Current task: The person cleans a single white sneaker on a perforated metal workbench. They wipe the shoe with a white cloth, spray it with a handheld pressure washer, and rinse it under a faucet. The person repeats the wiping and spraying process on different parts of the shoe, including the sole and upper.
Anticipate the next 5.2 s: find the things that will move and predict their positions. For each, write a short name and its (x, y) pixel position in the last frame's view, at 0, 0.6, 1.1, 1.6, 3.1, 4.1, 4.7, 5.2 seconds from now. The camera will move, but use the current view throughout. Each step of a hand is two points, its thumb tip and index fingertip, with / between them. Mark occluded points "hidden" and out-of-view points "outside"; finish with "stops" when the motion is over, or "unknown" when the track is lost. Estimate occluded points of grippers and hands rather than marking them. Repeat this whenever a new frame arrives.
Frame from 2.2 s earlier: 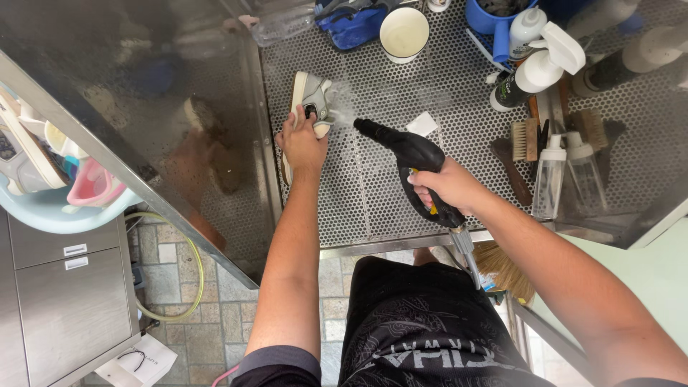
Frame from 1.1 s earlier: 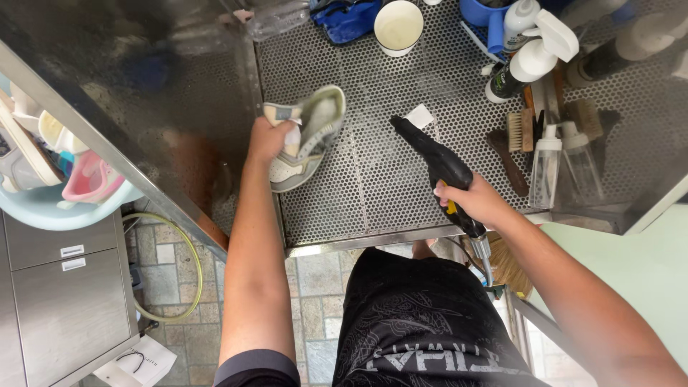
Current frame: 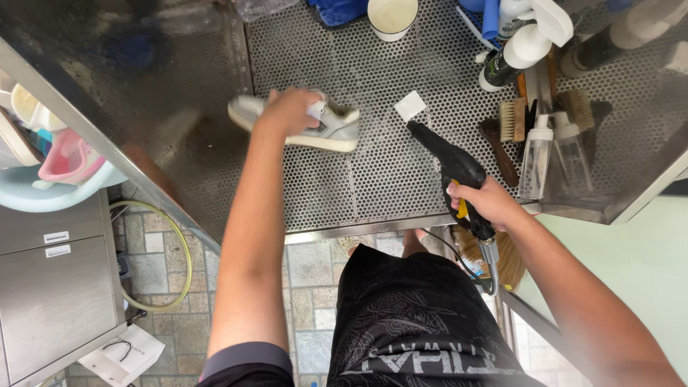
grey and white sneaker: (301, 124) (331, 70) (330, 66) (326, 68) (326, 70) (319, 68) (322, 74) (324, 76)
black pressure washer gun: (458, 170) (447, 176) (426, 175) (406, 170) (400, 168) (464, 181) (487, 164) (485, 164)
left hand: (312, 127)/(321, 110) (338, 115)/(300, 79) (303, 107)/(297, 70) (303, 111)/(296, 72) (304, 112)/(297, 74) (331, 91)/(308, 96) (361, 97)/(339, 87) (332, 95)/(341, 89)
right hand: (450, 190)/(450, 189) (438, 197)/(440, 198) (422, 199)/(430, 201) (404, 191)/(414, 197) (399, 190)/(409, 196) (457, 203)/(456, 202) (480, 180)/(483, 187) (477, 183)/(480, 187)

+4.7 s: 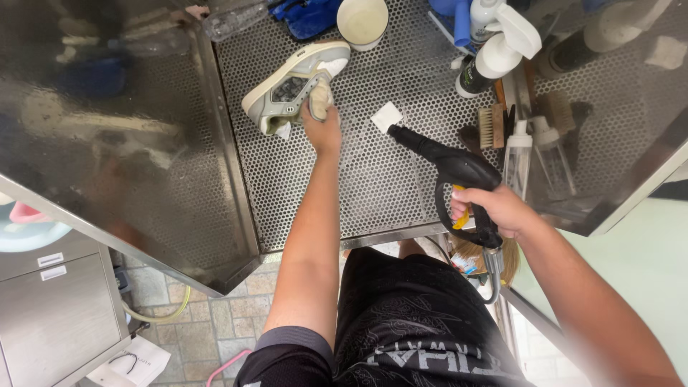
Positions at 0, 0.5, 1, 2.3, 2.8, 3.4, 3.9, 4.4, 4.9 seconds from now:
grey and white sneaker: (296, 87) (300, 88) (300, 85) (292, 74) (326, 68) (321, 141) (317, 141) (330, 105) (320, 127)
black pressure washer gun: (462, 175) (460, 176) (458, 179) (466, 192) (469, 168) (416, 166) (404, 177) (409, 177) (402, 174)
left hand: (337, 108)/(315, 99) (308, 108)/(318, 99) (289, 112)/(319, 99) (338, 76)/(343, 65) (304, 32)/(298, 24) (287, 114)/(283, 120) (304, 101)/(294, 93) (299, 78)/(302, 70) (260, 79)/(286, 68)
right hand: (456, 192)/(460, 199) (454, 196)/(457, 199) (452, 199)/(455, 203) (461, 217)/(457, 212) (456, 194)/(455, 187) (407, 192)/(410, 193) (398, 202)/(403, 202) (403, 206)/(408, 205) (395, 204)/(401, 207)

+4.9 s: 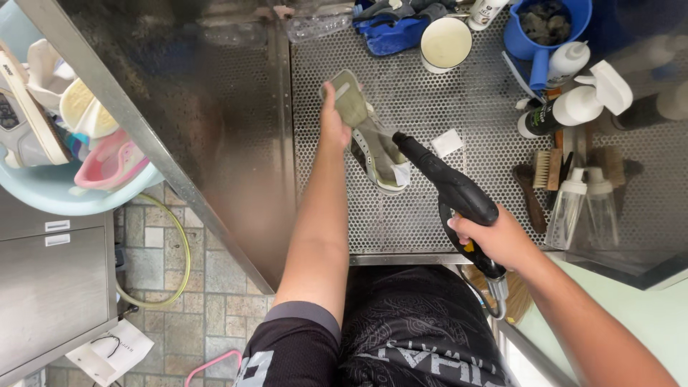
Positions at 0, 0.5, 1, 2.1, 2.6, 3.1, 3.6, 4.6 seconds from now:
grey and white sneaker: (371, 138) (369, 138) (371, 137) (374, 136) (375, 138) (371, 148) (366, 153) (366, 163)
black pressure washer gun: (462, 197) (463, 200) (467, 201) (471, 197) (481, 190) (472, 147) (462, 165) (460, 191)
left hand: (325, 82)/(349, 76) (311, 88)/(338, 73) (311, 87)/(339, 71) (303, 91)/(345, 76) (360, 93)/(352, 77) (362, 165)/(366, 141) (362, 161)/(367, 149) (370, 169)/(359, 143)
right hand: (450, 224)/(455, 228) (453, 227)/(460, 233) (456, 228)/(464, 234) (459, 221)/(468, 228) (470, 214)/(468, 213) (463, 160)/(464, 163) (454, 187)/(455, 175) (462, 211)/(458, 208)

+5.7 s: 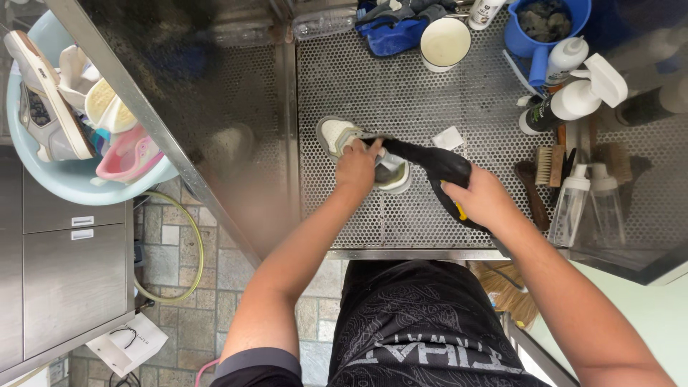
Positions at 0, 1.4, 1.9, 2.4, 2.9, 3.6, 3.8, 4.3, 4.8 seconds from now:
grey and white sneaker: (362, 152) (356, 138) (372, 150) (364, 152) stops
black pressure washer gun: (446, 170) (423, 171) (439, 169) (431, 161) (432, 157) (434, 157) stops
left hand: (363, 166)/(378, 140) (368, 155)/(363, 133) (371, 173)/(369, 131) (371, 180)/(376, 135) (377, 177)/(375, 132) stops
right hand: (446, 189)/(449, 178) (420, 188)/(426, 181) (434, 185)/(434, 188) (432, 177)/(438, 179) (434, 173)/(446, 175) (436, 173)/(446, 175) (436, 173)/(446, 176) (436, 173)/(446, 175) (436, 181)/(435, 187)

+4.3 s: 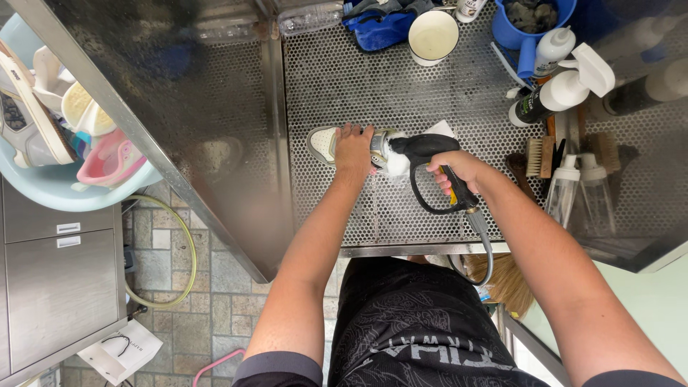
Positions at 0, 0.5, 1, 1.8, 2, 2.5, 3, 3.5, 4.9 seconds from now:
grey and white sneaker: (358, 149) (359, 148) (374, 139) (361, 136) (363, 138) (365, 127) (375, 187) (368, 235) outside
black pressure washer gun: (429, 152) (431, 156) (516, 130) (497, 127) (498, 127) (508, 138) stops
left hand: (372, 174)/(369, 128) (374, 174)/(370, 127) (366, 169)/(355, 120) (332, 115)/(382, 143) (334, 115)/(389, 146) (372, 141)/(356, 120) (371, 214)/(358, 169) (273, 304)/(272, 301) outside
right hand: (430, 168)/(440, 170) (430, 177)/(429, 182) (499, 155)/(495, 152) (493, 144)/(531, 118) (492, 150)/(532, 117) (435, 167)/(457, 134) (416, 196)/(423, 156) (439, 280)/(414, 217) (84, 243)/(88, 221)

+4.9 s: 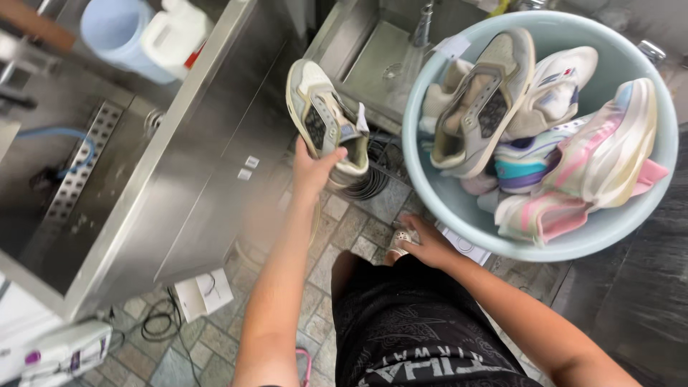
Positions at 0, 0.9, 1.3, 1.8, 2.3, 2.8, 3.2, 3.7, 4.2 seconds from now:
grey and white sneaker: (327, 120) (362, 53) (363, 51) (355, 47) (355, 47) (355, 47) hidden hidden hidden
grey and white sneaker: (484, 104) (484, 104) (484, 104) (484, 104) (443, 126) (521, 103) (583, 287) (613, 345) (635, 322)
left hand: (344, 153)/(318, 130) (360, 88)/(361, 60) (359, 84)/(362, 56) (353, 49)/(354, 34) (433, 115)/(430, 97) (527, 96)/(548, 72) (609, 279)/(631, 276) (649, 355)/(661, 341) outside
right hand: (400, 244)/(403, 219) (432, 215)/(442, 207) (422, 210)/(432, 204) (470, 235)/(479, 233) (521, 257)/(525, 252) (485, 316)/(489, 311) (476, 379)/(480, 360) (592, 380)/(596, 373) (643, 363)/(651, 362)

